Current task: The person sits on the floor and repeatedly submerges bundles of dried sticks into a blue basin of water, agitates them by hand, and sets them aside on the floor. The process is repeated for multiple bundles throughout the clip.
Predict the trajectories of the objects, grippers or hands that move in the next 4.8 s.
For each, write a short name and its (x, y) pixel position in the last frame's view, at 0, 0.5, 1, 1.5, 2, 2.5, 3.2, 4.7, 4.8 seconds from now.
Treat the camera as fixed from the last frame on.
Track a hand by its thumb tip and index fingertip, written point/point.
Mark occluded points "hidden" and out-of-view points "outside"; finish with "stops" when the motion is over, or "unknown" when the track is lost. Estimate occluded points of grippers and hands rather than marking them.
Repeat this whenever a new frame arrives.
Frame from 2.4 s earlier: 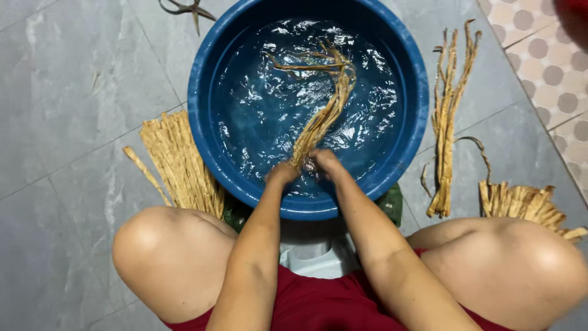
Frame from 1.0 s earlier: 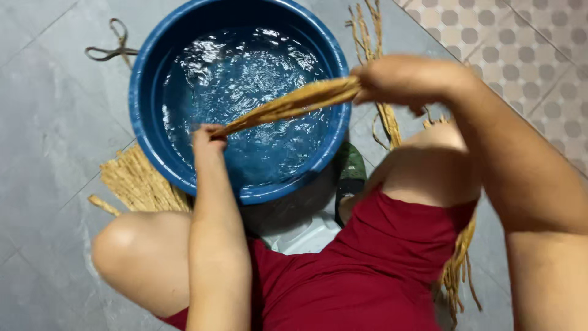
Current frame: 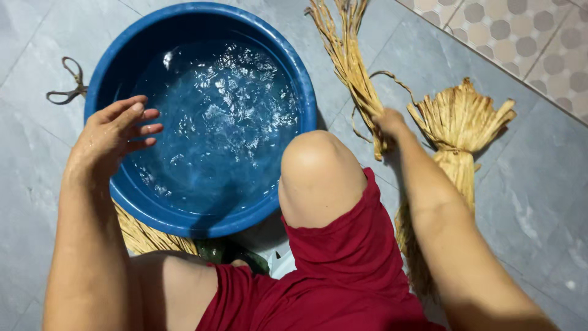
bundle of dried tan stalks: hidden hidden hidden (176, 258) (178, 248) (158, 257) (105, 255) (193, 109) (198, 114)
left hand: (140, 107)/(144, 99) (86, 127)/(90, 116) (126, 232)/(127, 229) (171, 247)/(156, 264) (182, 236)/(179, 246) (161, 250)/(156, 251) (111, 249)/(114, 250) (224, 136)/(221, 139) (231, 139)/(236, 137)
right hand: (370, 117)/(373, 123) (376, 117)/(393, 107) (353, 19)/(347, 13) (301, 60)/(293, 52) (312, 65)/(305, 52) (311, 59)/(302, 46) (304, 58)/(297, 44) (228, 117)/(236, 114) (226, 139)/(225, 132)

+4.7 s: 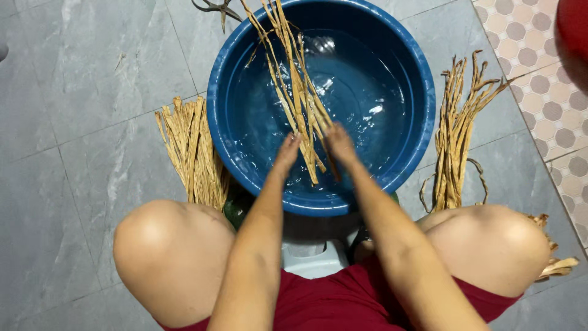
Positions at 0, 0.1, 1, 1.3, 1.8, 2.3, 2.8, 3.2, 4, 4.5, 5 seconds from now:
bundle of dried tan stalks: (296, 92) (297, 99) (296, 108) (309, 99) (306, 92) (309, 98) (297, 98) (299, 101) (345, 136) (311, 114) (319, 126)
left hand: (303, 131)/(295, 129) (309, 137)/(308, 136) (296, 124)/(309, 132) (315, 134)/(329, 136) (315, 132)/(326, 137) (322, 173)/(321, 170) (298, 122)/(313, 123) (295, 124)/(310, 128) (328, 171)/(323, 174) (306, 117)/(321, 119) (319, 124)/(329, 128)
right hand: (322, 119)/(327, 120) (306, 134)/(307, 128) (302, 140)/(300, 130) (321, 128)/(326, 124) (313, 141)/(319, 131) (313, 132)/(321, 132) (298, 130)/(302, 119) (299, 126)/(303, 115) (333, 131)/(333, 133) (311, 110)/(325, 98) (324, 114)/(322, 109)

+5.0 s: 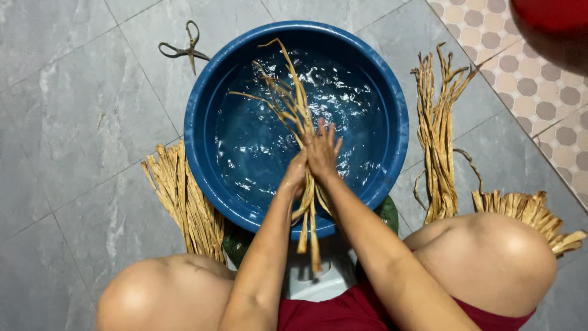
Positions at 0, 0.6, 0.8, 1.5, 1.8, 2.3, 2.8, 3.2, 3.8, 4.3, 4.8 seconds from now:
bundle of dried tan stalks: (305, 147) (339, 160) (333, 154) (336, 159) (294, 150) (301, 134) (261, 133) (270, 141) (273, 142) (258, 133) (255, 134)
left hand: (305, 145)/(315, 146) (338, 169)/(334, 185) (330, 163)/(326, 177) (337, 171)/(332, 182) (296, 155)/(296, 170) (305, 132)/(316, 148) (285, 169)/(274, 162) (288, 172)/(288, 173) (290, 173)/(290, 173) (279, 157)/(286, 157) (276, 156)/(286, 157)
right hand: (308, 135)/(305, 130) (335, 124)/(329, 119) (362, 101)/(348, 100) (350, 105)/(340, 109) (320, 121)/(298, 123) (375, 103)/(347, 102) (294, 153)/(296, 154) (299, 168)/(299, 172) (294, 181)/(291, 181) (277, 170)/(277, 167) (275, 168)/(277, 159)

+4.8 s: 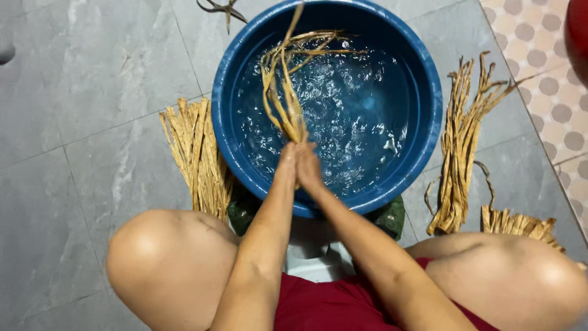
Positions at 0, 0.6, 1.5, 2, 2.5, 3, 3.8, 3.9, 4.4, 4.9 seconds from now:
bundle of dried tan stalks: (287, 106) (308, 125) (317, 117) (303, 118) (339, 146) (291, 96) (317, 104) (322, 107) (331, 112) (302, 92)
left hand: (301, 132)/(311, 135) (322, 167)/(318, 166) (336, 168)/(330, 168) (287, 151)/(285, 146) (326, 186)/(316, 188) (278, 137)/(272, 141) (300, 166)/(291, 140) (296, 177)/(288, 164) (335, 165)/(330, 169) (288, 136)/(293, 146)
right hand: (300, 143)/(302, 136) (320, 163)/(321, 164) (313, 129)/(312, 132) (373, 100)/(354, 109) (340, 112)/(335, 113) (333, 111)/(320, 113) (321, 139)/(319, 141) (315, 150)/(313, 151) (319, 125)/(317, 129) (383, 86)/(363, 99)

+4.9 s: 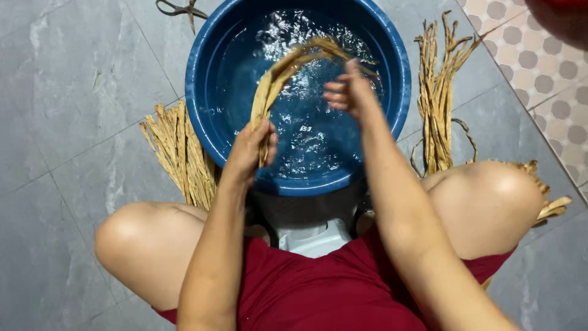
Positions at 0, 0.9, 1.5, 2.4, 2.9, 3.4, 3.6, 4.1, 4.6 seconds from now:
bundle of dried tan stalks: (276, 78) (311, 78) (373, 59) (430, 121) (437, 99) hidden hidden hidden hidden
bundle of dried tan stalks: hidden hidden hidden hidden hidden hidden (195, 187) (198, 183) (171, 177)
left hand: (268, 121)/(275, 131) (300, 50)/(308, 62) (242, 33)/(252, 41) (287, 56)/(285, 49) (249, 39)/(253, 26) (167, 180)/(160, 177) (189, 187)/(188, 191) (207, 182)/(197, 185) (178, 176)/(175, 176)
right hand: (353, 61)/(338, 78) (331, 110)/(344, 103) (514, 104)/(518, 102) (435, 172)/(446, 168) (444, 158)/(456, 157) (462, 36)/(460, 16) (412, 84)/(404, 72) (390, 93)/(391, 78) (376, 86)/(374, 70)

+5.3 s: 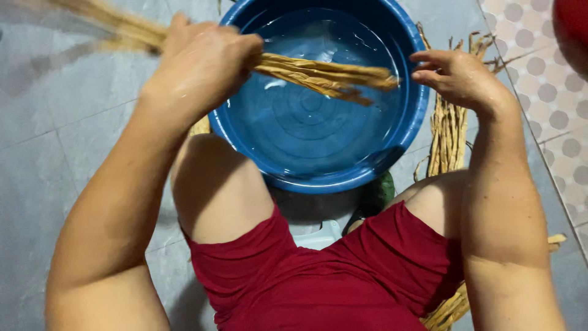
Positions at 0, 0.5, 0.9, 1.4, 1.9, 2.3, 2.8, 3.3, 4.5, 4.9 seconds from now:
bundle of dried tan stalks: (221, 55) (287, 65) (288, 62) (280, 76) (279, 78) (301, 77) (302, 78) (304, 79) (334, 88) (370, 118)
left hand: (244, 63)/(249, 62) (300, 97)/(280, 82) (315, 141)/(305, 132) (314, 122)/(308, 122) (304, 116)/(310, 122) (308, 110)/(320, 113) (307, 110)/(320, 115) (321, 120)/(323, 127) (312, 138)/(310, 143) (358, 149)/(344, 150)
right hand: (414, 76)/(413, 58) (385, 94)/(389, 79) (353, 84)/(366, 61) (312, 107)/(317, 109) (304, 130)/(299, 133) (321, 110)/(326, 101) (316, 125)/(314, 125) (320, 127)/(316, 126) (304, 118)/(305, 116) (379, 96)/(373, 91)

